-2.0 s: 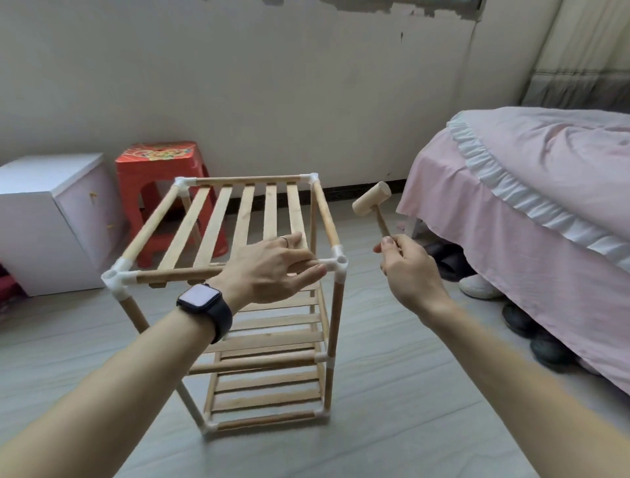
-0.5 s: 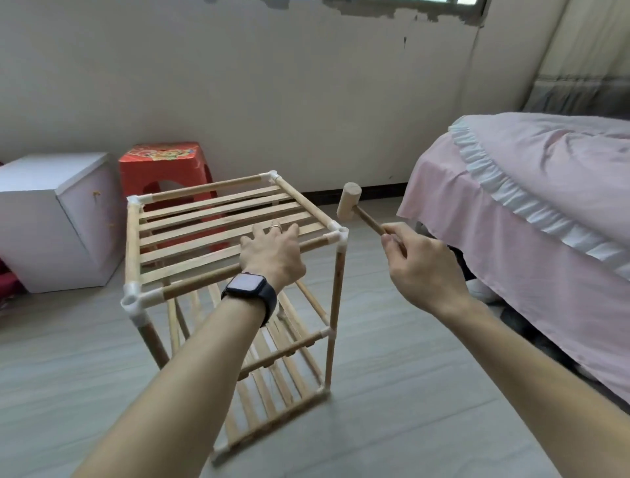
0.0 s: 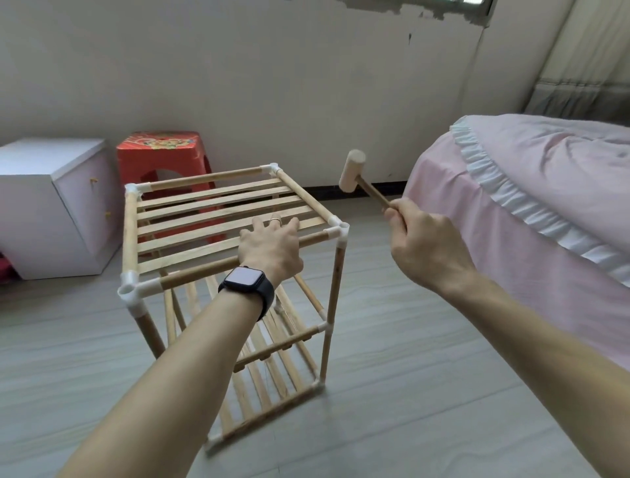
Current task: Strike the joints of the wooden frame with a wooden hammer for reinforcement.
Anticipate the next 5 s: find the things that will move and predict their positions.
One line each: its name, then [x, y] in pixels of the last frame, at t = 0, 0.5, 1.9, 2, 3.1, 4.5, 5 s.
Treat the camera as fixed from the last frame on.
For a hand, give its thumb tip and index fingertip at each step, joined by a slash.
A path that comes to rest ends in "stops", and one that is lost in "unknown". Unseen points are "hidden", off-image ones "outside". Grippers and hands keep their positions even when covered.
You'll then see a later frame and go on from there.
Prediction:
wooden slatted rack: [261, 317] [261, 318] [255, 328] [256, 326] [241, 321] [324, 293] [324, 319]
small wooden mallet: [368, 187] [364, 210] [392, 160] [363, 208] [312, 236] [359, 251] [316, 302]
left hand: [286, 251]/[293, 222] [289, 252]/[292, 223] [300, 271]/[307, 225] [298, 268]/[308, 229] [223, 243]/[234, 240] [267, 206]/[256, 202] [224, 307]/[224, 314]
right hand: [391, 207]/[386, 214] [387, 225]/[387, 237] [407, 200]/[399, 206] [387, 215]/[385, 224] [358, 270]/[352, 280] [364, 266]/[356, 280] [329, 312]/[332, 324]

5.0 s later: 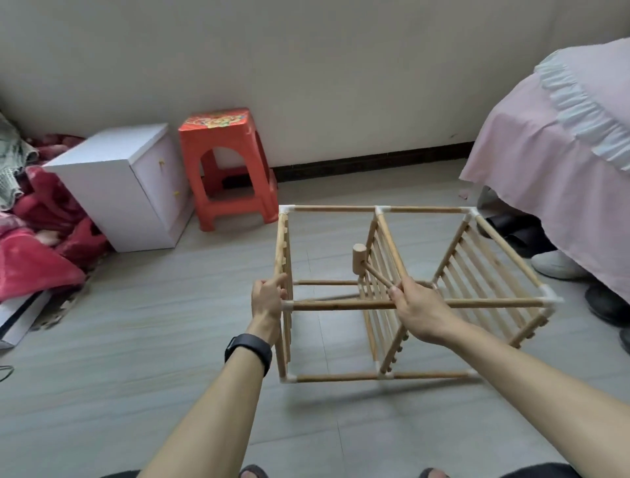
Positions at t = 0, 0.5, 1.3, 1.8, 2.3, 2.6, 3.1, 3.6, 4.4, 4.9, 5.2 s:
wooden slatted rack: [384, 291] [369, 294] [371, 288] [370, 285] [374, 291] [377, 289] [376, 288] [374, 287] [360, 297] [357, 295] [356, 292]
small wooden mallet: [375, 273] [320, 303] [292, 291] [322, 279] [413, 300] [433, 273] [403, 307] [400, 310] [375, 240] [372, 208] [367, 234]
left hand: [283, 277]/[283, 284] [304, 317]/[285, 320] [285, 331]/[295, 345] [268, 314]/[254, 319] [354, 311]/[355, 312] [345, 308]/[351, 313] [341, 309]/[351, 314] [341, 310]/[346, 316] [357, 287]/[355, 280] stops
right hand: [390, 284]/[393, 297] [346, 313]/[353, 327] [316, 314]/[323, 325] [346, 299]/[351, 317] [436, 328]/[439, 349] [458, 312]/[454, 328] [433, 327]/[439, 350] [426, 329]/[437, 358] [397, 249]/[399, 262] [383, 236]/[384, 247] [382, 243]/[385, 257]

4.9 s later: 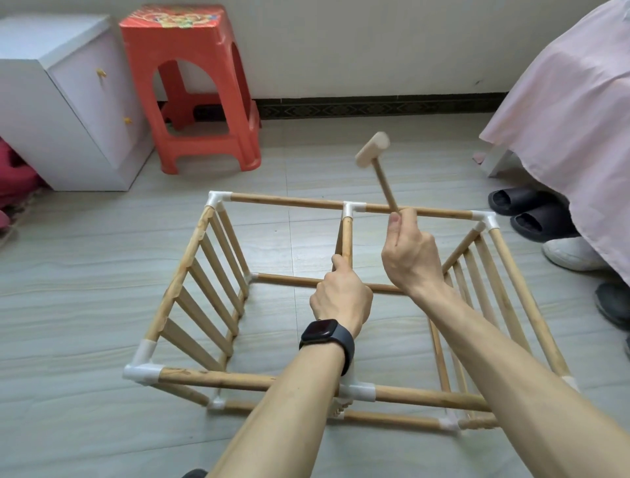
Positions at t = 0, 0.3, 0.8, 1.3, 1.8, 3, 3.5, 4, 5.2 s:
wooden slatted rack: [345, 291] [344, 287] [327, 275] [329, 272] [327, 273] [327, 285] [327, 289] [327, 287] [319, 290]
small wooden mallet: [380, 172] [367, 208] [502, 225] [480, 202] [483, 203] [562, 355] [600, 358] [573, 368] [414, 290]
left hand: [345, 285]/[344, 270] [343, 283]/[343, 270] [319, 250]/[321, 248] [319, 252]/[319, 249] [321, 252]/[317, 246] [442, 357]/[449, 337] [434, 364]/[449, 332] [433, 361]/[450, 331] [288, 327]/[267, 323]
right hand: [390, 216]/[389, 229] [386, 224]/[387, 241] [525, 259]/[513, 269] [507, 226]/[508, 242] [513, 223]/[502, 243] [604, 431]/[574, 455] outside/[600, 477] [612, 444]/outside [429, 353]/[416, 370]

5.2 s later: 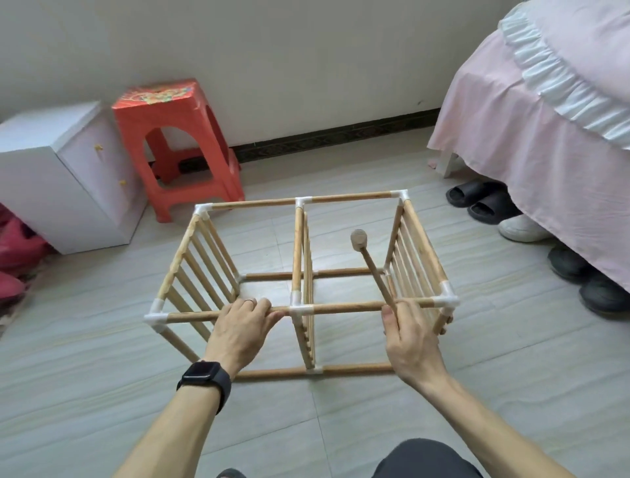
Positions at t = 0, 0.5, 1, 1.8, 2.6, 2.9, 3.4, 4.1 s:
wooden slatted rack: [303, 281] [310, 260] [324, 253] [317, 253] [319, 246] [319, 246] [319, 243] [317, 251]
small wooden mallet: [370, 263] [360, 171] [361, 258] [349, 248] [351, 224] [367, 342] [369, 361] [384, 323]
left hand: [282, 310]/[267, 316] [287, 210]/[271, 228] [295, 172]/[286, 181] [320, 304]/[304, 332] [305, 257]/[294, 290] [299, 255]/[293, 282] [295, 254]/[288, 283] [303, 259]/[298, 286]
right hand: [387, 306]/[383, 324] [371, 215]/[367, 224] [367, 292]/[364, 310] [359, 280]/[363, 299] [368, 264]/[366, 277] [403, 348]/[404, 354] [372, 349]/[378, 359] [418, 295]/[407, 314]

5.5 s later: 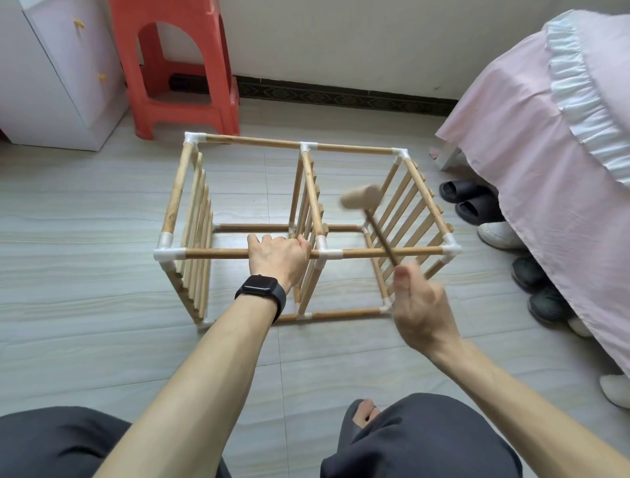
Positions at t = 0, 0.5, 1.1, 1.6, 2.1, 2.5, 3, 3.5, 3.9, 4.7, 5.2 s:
wooden slatted rack: [310, 225] [308, 225] [291, 255] [293, 254] [292, 253] [291, 251] [294, 254] [295, 254] [293, 251] [299, 238] [304, 234]
small wooden mallet: [373, 222] [356, 233] [327, 177] [308, 170] [323, 134] [378, 170] [438, 184] [447, 157] [418, 191] [467, 285] [481, 283]
left hand: [300, 234]/[289, 261] [297, 245]/[287, 268] [305, 224]/[291, 216] [297, 231]/[290, 185] [294, 229]/[288, 185] [291, 228]/[289, 183] [292, 226]/[293, 182] [292, 226]/[293, 182] [292, 227]/[292, 180] [418, 290]/[404, 286] [393, 287]/[413, 255]
right hand: [393, 265]/[390, 288] [387, 266]/[392, 288] [353, 204]/[346, 221] [333, 193]/[337, 212] [338, 179]/[335, 201] [392, 195]/[388, 216] [451, 206]/[446, 223] [443, 201]/[438, 218] [435, 210]/[433, 229] [491, 329]/[492, 360] [503, 338]/[488, 359]

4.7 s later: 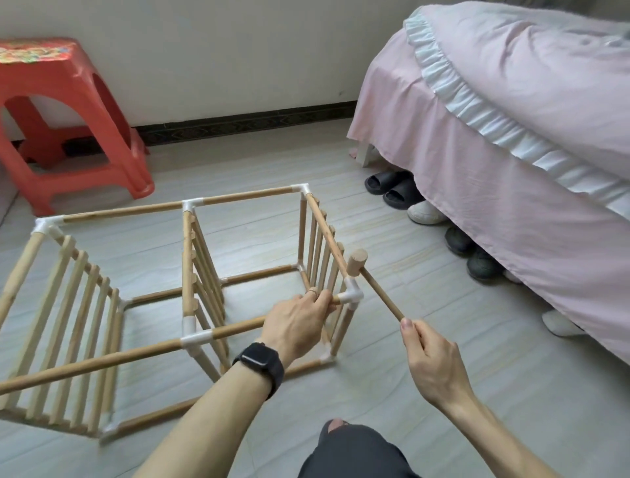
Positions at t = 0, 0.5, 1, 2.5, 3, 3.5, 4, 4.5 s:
wooden slatted rack: [200, 286] [207, 279] [207, 280] [187, 289] [214, 273] [231, 257] [234, 255] [226, 261]
small wooden mallet: [374, 283] [384, 277] [376, 285] [156, 269] [189, 226] [122, 277] [119, 316] [137, 252]
left hand: [334, 300]/[324, 299] [316, 303]/[326, 265] [313, 308]/[326, 270] outside [95, 313]/[104, 321] [144, 335]/[141, 344] [142, 334]/[137, 347] [146, 355]/[133, 367]
right hand: [404, 319]/[411, 349] [412, 326]/[409, 349] [406, 322]/[407, 349] [198, 294]/[209, 314] [220, 257]/[237, 285] [170, 311]/[194, 329] [171, 330]/[201, 344] [180, 276]/[205, 299]

